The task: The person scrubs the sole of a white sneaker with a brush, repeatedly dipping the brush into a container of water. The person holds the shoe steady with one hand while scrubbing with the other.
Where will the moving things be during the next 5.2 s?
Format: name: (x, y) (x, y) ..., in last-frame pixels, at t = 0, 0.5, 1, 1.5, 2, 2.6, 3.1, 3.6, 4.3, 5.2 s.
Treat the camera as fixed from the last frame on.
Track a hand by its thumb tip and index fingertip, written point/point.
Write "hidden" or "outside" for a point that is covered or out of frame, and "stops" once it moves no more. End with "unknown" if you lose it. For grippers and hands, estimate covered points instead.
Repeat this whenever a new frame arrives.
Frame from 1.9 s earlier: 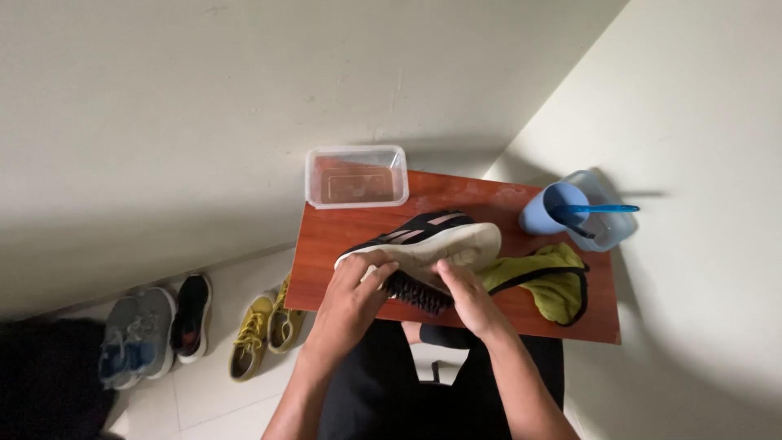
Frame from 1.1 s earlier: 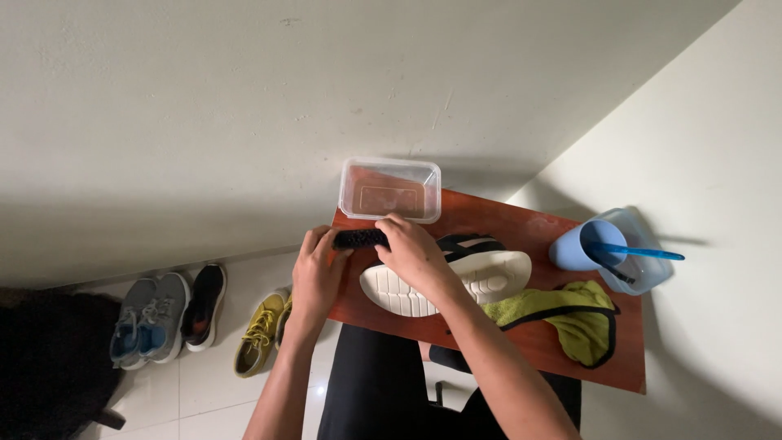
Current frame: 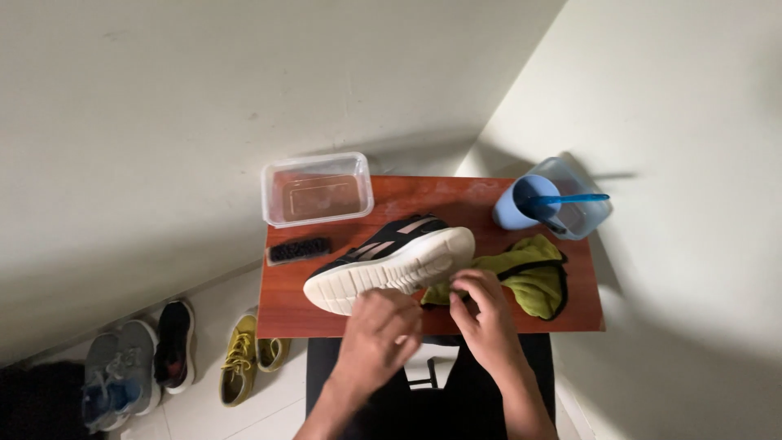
left hand: (418, 322)/(420, 313) (442, 317)/(441, 300) (458, 312)/(458, 301) (397, 278)/(389, 249) (400, 278)/(390, 247) (399, 278)/(387, 244) (406, 281)/(389, 242) (402, 282)/(385, 242) (401, 290)/(384, 241) (396, 292)/(383, 243)
right hand: (453, 295)/(453, 288) (456, 314)/(451, 305) (466, 305)/(461, 296) (449, 260)/(450, 248) (436, 274)/(433, 263) (462, 255)/(466, 244) (421, 257)/(414, 244) (454, 272)/(452, 254) (455, 280)/(454, 268) (451, 284)/(448, 273)

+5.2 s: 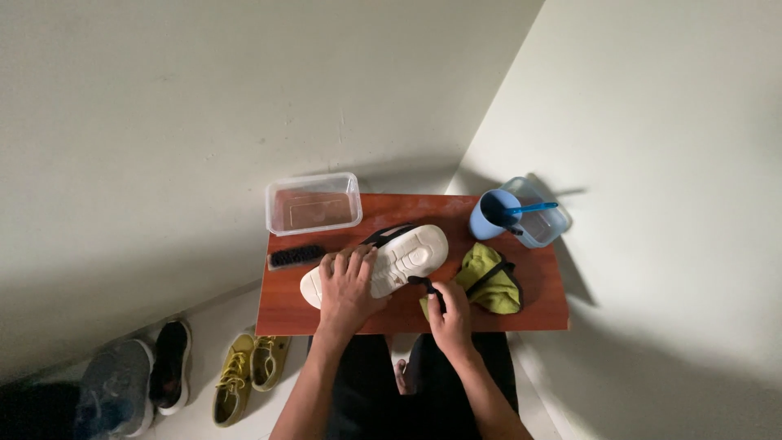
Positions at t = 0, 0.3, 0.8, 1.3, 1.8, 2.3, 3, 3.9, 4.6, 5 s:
black-bristled scrub brush: (297, 257) (297, 257) (297, 257) (297, 257) (297, 257) (297, 257) (297, 257) (296, 237) (325, 205) (329, 208)
green cloth with black trim: (486, 280) (485, 280) (486, 281) (478, 278) (493, 274) (507, 275) (509, 284) stops
left hand: (384, 299)/(374, 252) (386, 298)/(374, 251) (385, 297)/(377, 256) (405, 302)/(398, 263) (485, 333)/(472, 287) (503, 329)/(490, 289) (341, 280)/(339, 259) (315, 258)/(292, 245) (323, 240)/(330, 230) (325, 241)/(329, 236)
right hand: (434, 293)/(431, 283) (451, 284)/(456, 273) (401, 301)/(400, 290) (466, 281)/(466, 270) (456, 308)/(481, 273) (475, 308)/(504, 275) (342, 272)/(341, 245) (302, 254)/(328, 219) (336, 212)/(327, 192) (337, 218)/(329, 200)

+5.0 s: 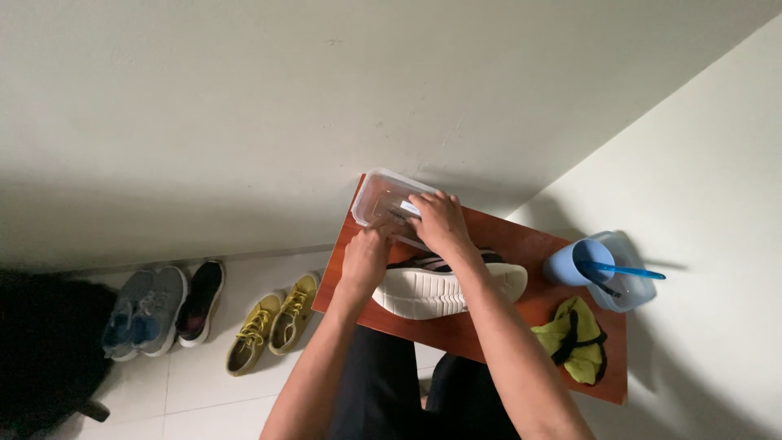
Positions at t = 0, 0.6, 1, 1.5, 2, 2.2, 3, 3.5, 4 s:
black-bristled scrub brush: (411, 209) (454, 201) (457, 201) (462, 200) (483, 199) (517, 229) (488, 296) (493, 307) (482, 311)
left hand: (397, 240)/(402, 236) (404, 237)/(404, 233) (403, 237)/(402, 232) (405, 235)/(403, 228) (414, 247)/(396, 219) (445, 287)/(446, 265) (430, 316)/(452, 266) (438, 313)/(453, 265) (437, 315)/(455, 267)
right hand: (412, 219)/(409, 199) (447, 212)/(460, 195) (452, 212)/(460, 195) (459, 212)/(470, 199) (474, 211)/(485, 193) (509, 238)/(517, 216) (472, 306)/(495, 290) (480, 314)/(499, 296) (468, 319)/(486, 298)

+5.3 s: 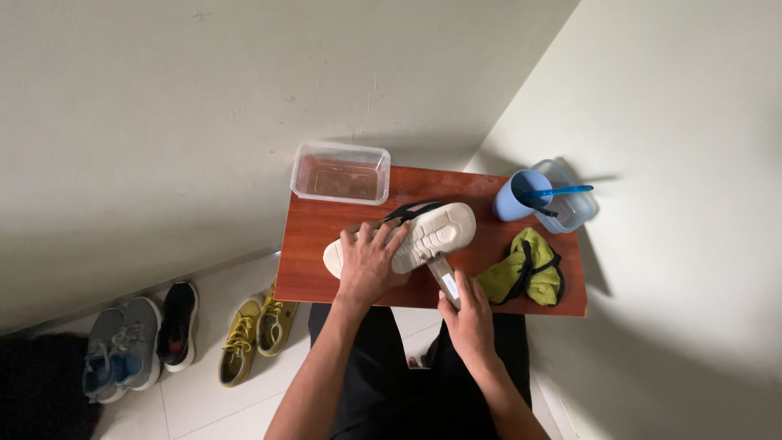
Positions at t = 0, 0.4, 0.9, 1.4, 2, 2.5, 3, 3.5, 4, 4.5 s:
black-bristled scrub brush: (446, 280) (433, 237) (441, 268) (425, 228) (447, 261) (455, 252) (435, 263) (448, 262) (458, 260) (439, 269)
left hand: (403, 276)/(407, 224) (401, 275)/(407, 224) (402, 276)/(406, 225) (405, 275)/(407, 225) (410, 269)/(405, 225) (411, 271)/(406, 227) (413, 267)/(406, 226) (409, 250)/(404, 226) stops
right hand: (442, 294)/(455, 270) (429, 249)/(445, 226) (435, 279)/(449, 257) (417, 238)/(436, 214) (439, 272)/(457, 252) (446, 262)/(461, 245) (426, 273)/(441, 254) (441, 271)/(458, 252) (446, 270)/(466, 249) (430, 278)/(445, 257)

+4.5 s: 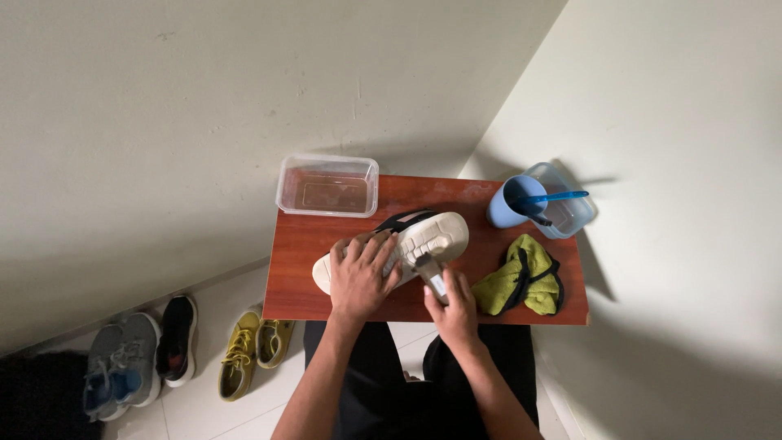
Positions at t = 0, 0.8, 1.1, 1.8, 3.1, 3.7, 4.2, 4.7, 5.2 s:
black-bristled scrub brush: (434, 279) (444, 263) (436, 266) (434, 270) (431, 271) (457, 260) (458, 261) (444, 264) (439, 267)
right hand: (425, 288)/(439, 266) (436, 276)/(452, 258) (428, 280)/(445, 261) (425, 281)/(440, 266) (424, 281)/(440, 267) (444, 270)/(462, 260) (444, 269)/(459, 261) (434, 276)/(448, 263) (429, 279)/(443, 270)

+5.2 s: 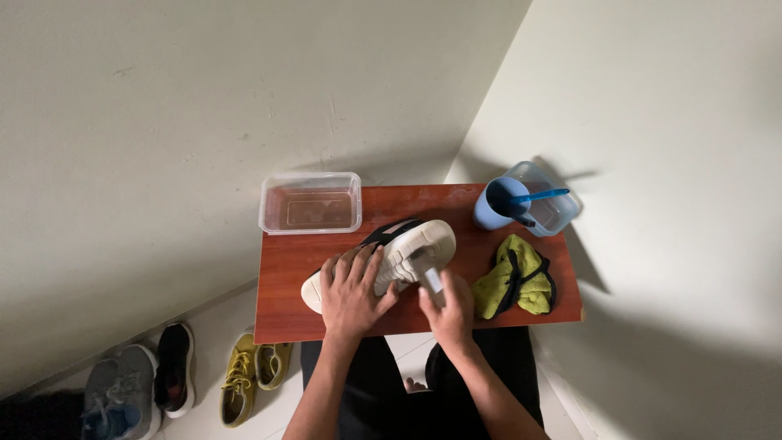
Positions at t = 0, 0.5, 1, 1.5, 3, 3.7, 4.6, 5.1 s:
black-bristled scrub brush: (429, 275) (422, 281) (421, 282) (420, 282) (447, 267) (418, 285) (440, 271) (420, 283)
right hand: (420, 288)/(433, 278) (414, 293)/(427, 275) (410, 293)/(427, 275) (411, 295)/(425, 280) (434, 279)/(448, 268) (409, 297)/(424, 281) (431, 282)/(448, 272) (415, 294)/(430, 278)

